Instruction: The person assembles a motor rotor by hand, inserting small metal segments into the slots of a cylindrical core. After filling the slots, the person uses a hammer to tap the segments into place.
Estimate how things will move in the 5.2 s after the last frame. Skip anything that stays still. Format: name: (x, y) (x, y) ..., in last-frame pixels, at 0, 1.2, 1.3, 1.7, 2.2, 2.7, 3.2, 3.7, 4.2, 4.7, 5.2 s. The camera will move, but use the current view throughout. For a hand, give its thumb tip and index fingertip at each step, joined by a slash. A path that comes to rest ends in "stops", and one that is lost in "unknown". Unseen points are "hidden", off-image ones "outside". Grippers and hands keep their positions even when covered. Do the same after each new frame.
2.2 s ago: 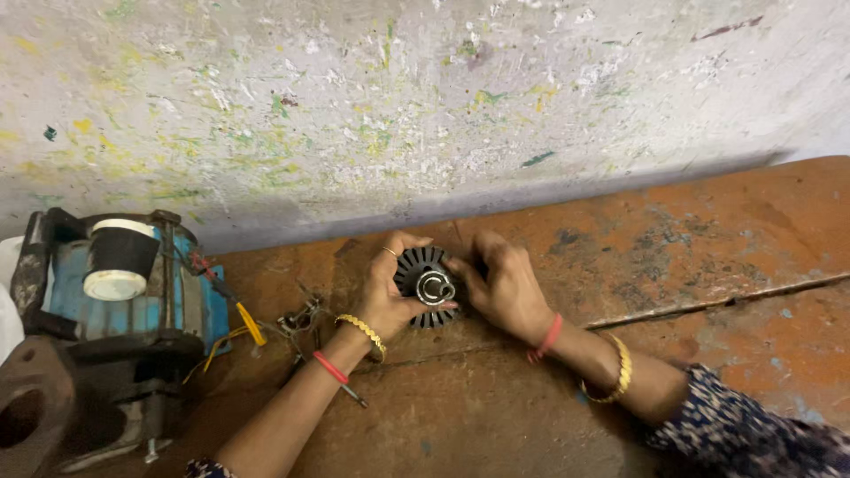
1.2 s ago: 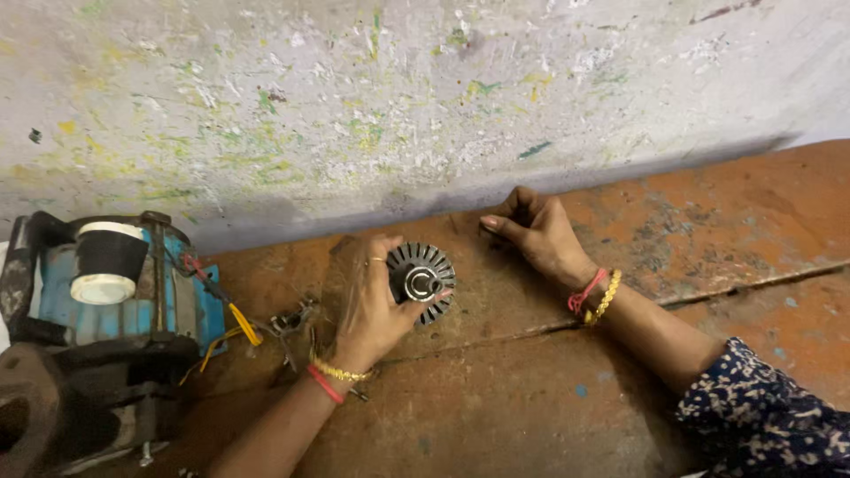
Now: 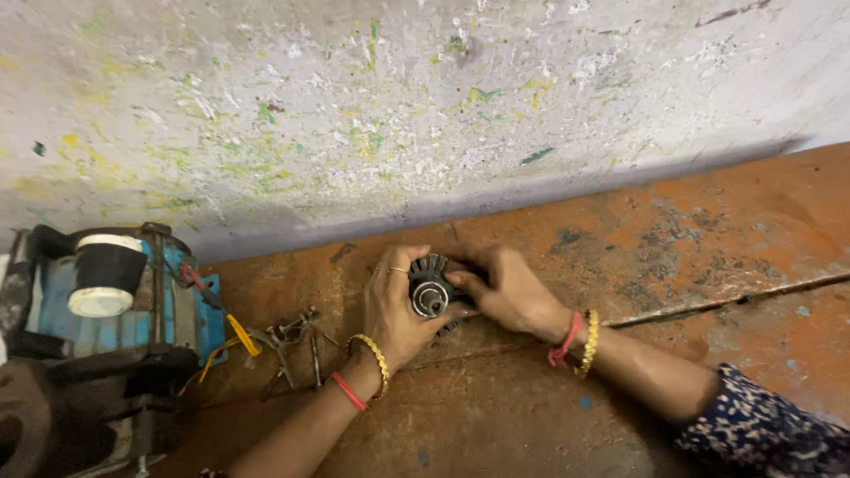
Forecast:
left hand: (466, 308)/(424, 252) (465, 302)/(415, 250) (464, 301)/(418, 250) (461, 301)/(416, 249) (466, 303)/(408, 246) (462, 299)/(413, 247) (460, 297)/(414, 252) (465, 302)/(414, 254) (469, 299)/(411, 256) (473, 308)/(409, 259) (475, 305)/(406, 262)
right hand: (451, 278)/(442, 254) (441, 264)/(456, 273) (440, 260)/(442, 259) (437, 277)/(439, 270) (428, 270)/(428, 278) (431, 257)/(431, 259) (431, 253)/(442, 264) (432, 251)/(451, 265) (433, 265)/(453, 270) (433, 267)/(444, 272) (442, 274)/(439, 269)

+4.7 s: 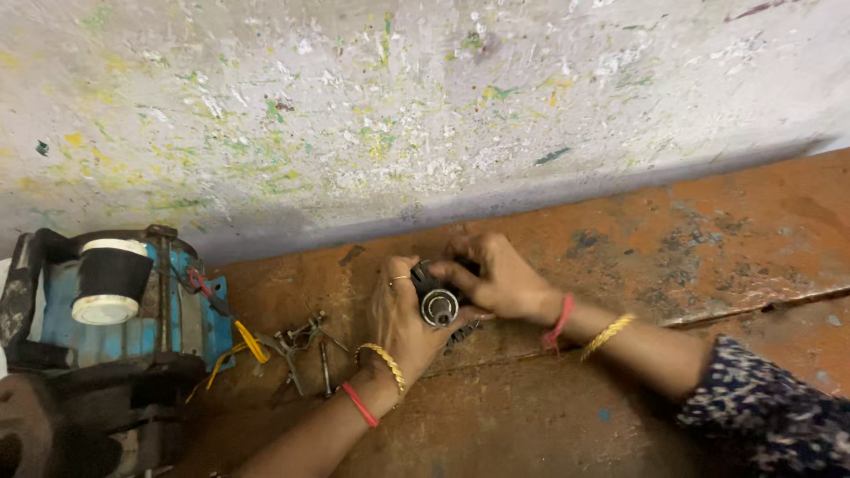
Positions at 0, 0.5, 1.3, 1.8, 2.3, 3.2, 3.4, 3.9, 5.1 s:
dark folded strip of sandpaper: hidden hidden hidden (485, 244) (486, 280) hidden hidden hidden hidden
left hand: (480, 314)/(415, 264) (482, 311)/(412, 267) (477, 306)/(416, 263) (475, 309)/(433, 249) (478, 326)/(418, 244) (474, 323)/(427, 249) (472, 326)/(426, 249) (475, 320)/(421, 250) (476, 316)/(417, 251)
right hand: (440, 272)/(451, 277) (449, 279)/(446, 274) (441, 257)/(455, 264) (473, 208)/(455, 228) (460, 268)/(459, 258) (449, 270)/(443, 250) (455, 269)/(455, 261) (454, 265)/(452, 260) (445, 253)/(450, 255)

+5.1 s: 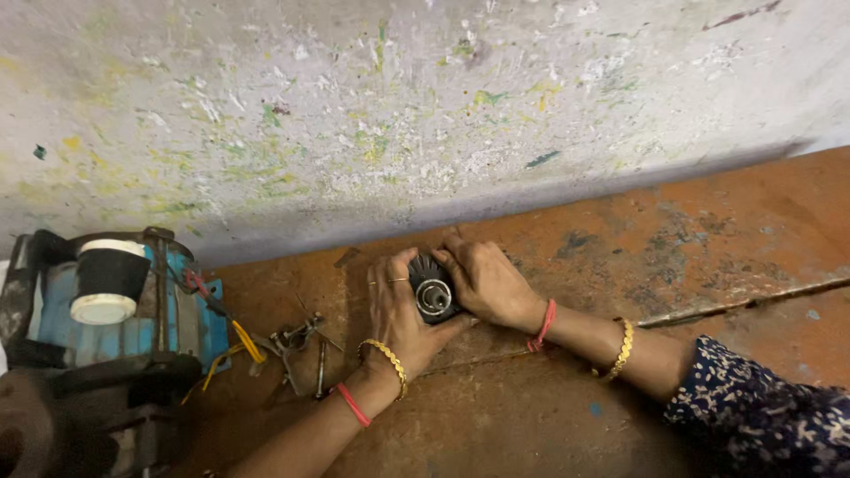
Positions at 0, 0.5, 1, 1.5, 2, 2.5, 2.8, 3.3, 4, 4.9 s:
slotted metal motor rotor with shaft and bearing: (433, 289) (436, 288) (432, 285) (436, 293) (434, 292) (434, 294) (437, 292) (436, 291) (436, 292) (441, 323)
left hand: (471, 315)/(411, 251) (479, 315)/(413, 253) (481, 315)/(410, 255) (468, 303)/(400, 251) (456, 305)/(411, 250) (465, 304)/(414, 255) (465, 300)/(412, 254) (466, 301)/(413, 255) (466, 301)/(410, 256) (468, 340)/(420, 276)
right hand: (439, 253)/(444, 254) (436, 255)/(440, 256) (441, 255)/(442, 257) (479, 196)/(476, 230) (438, 266)/(444, 246) (428, 261)/(434, 257) (446, 270)/(442, 269) (444, 287)/(444, 284) (444, 269)/(453, 271) (453, 300)/(456, 297)

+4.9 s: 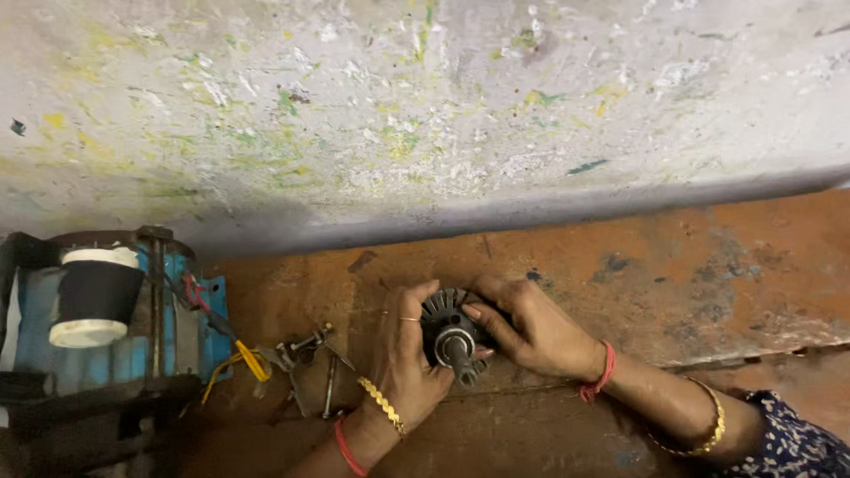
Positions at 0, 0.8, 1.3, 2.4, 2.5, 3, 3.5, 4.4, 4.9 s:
slotted metal motor rotor with shaft and bearing: (453, 333) (433, 293) (437, 307) (435, 311) stops
left hand: (480, 351)/(433, 285) (464, 306)/(415, 254) (465, 319)/(414, 269) (475, 344)/(412, 270) (475, 345)/(412, 274) (460, 322)/(416, 277) (477, 335)/(414, 278) stops
right hand: (466, 311)/(469, 308) (448, 271)/(449, 267) (447, 277)/(452, 273) (478, 283)/(478, 272) (465, 293)/(474, 287) (449, 282)/(465, 285) (449, 286)/(462, 296) (440, 283)/(444, 294) (438, 276)/(446, 280)

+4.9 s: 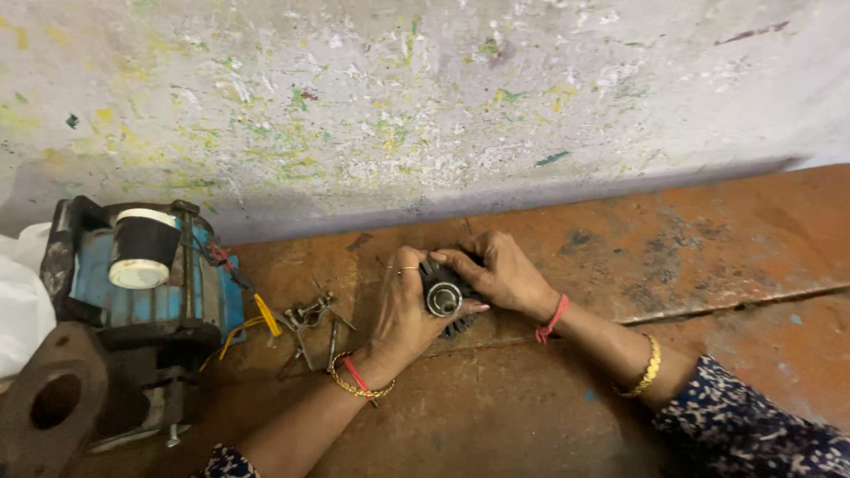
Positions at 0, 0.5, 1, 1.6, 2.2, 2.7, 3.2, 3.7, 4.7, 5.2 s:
dark folded strip of sandpaper: hidden hidden hidden hidden hidden hidden (498, 305) (490, 303) (487, 300) (507, 290)
left hand: (483, 309)/(426, 261) (481, 309)/(427, 261) (484, 312)/(426, 260) (479, 307)/(426, 257) (480, 310)/(426, 258) (482, 297)/(442, 242) (486, 327)/(431, 243) (480, 317)/(434, 245) (480, 312)/(435, 246) (482, 310)/(432, 245)
right hand: (446, 257)/(452, 263) (447, 265)/(452, 271) (456, 260)/(470, 272) (450, 269)/(462, 270) (460, 270)/(461, 271) (483, 209)/(475, 220) (466, 269)/(476, 264) (457, 272)/(451, 269) (451, 251)/(463, 261) (450, 249)/(454, 254)

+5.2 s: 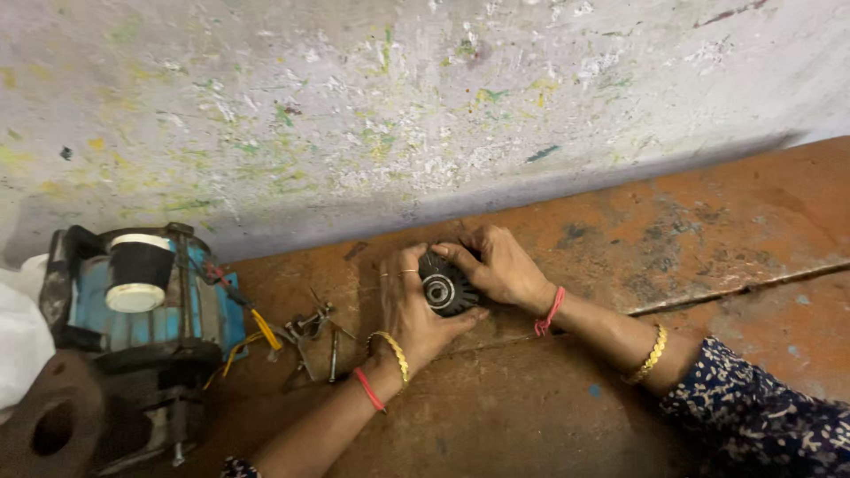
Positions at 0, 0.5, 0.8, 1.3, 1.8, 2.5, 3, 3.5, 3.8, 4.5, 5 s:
dark folded strip of sandpaper: (504, 288) (523, 277) (516, 263) (490, 274) hidden hidden hidden hidden hidden (487, 259) (490, 263)
left hand: (480, 309)/(426, 249) (486, 313)/(422, 248) (485, 315)/(424, 242) (479, 309)/(432, 239) (466, 313)/(434, 240) (455, 308)/(433, 244) (456, 302)/(428, 241) (455, 306)/(431, 243) (469, 306)/(433, 241) (478, 305)/(425, 241) (471, 295)/(419, 243)
right hand: (443, 251)/(448, 256) (491, 247)/(490, 259) (499, 246)/(488, 245) (469, 257)/(475, 256) (458, 256)/(460, 260) (452, 250)/(461, 259) (454, 255)/(459, 258) (451, 264)/(465, 261) (457, 242)/(461, 245) (478, 216)/(472, 236) (469, 230)/(452, 229)

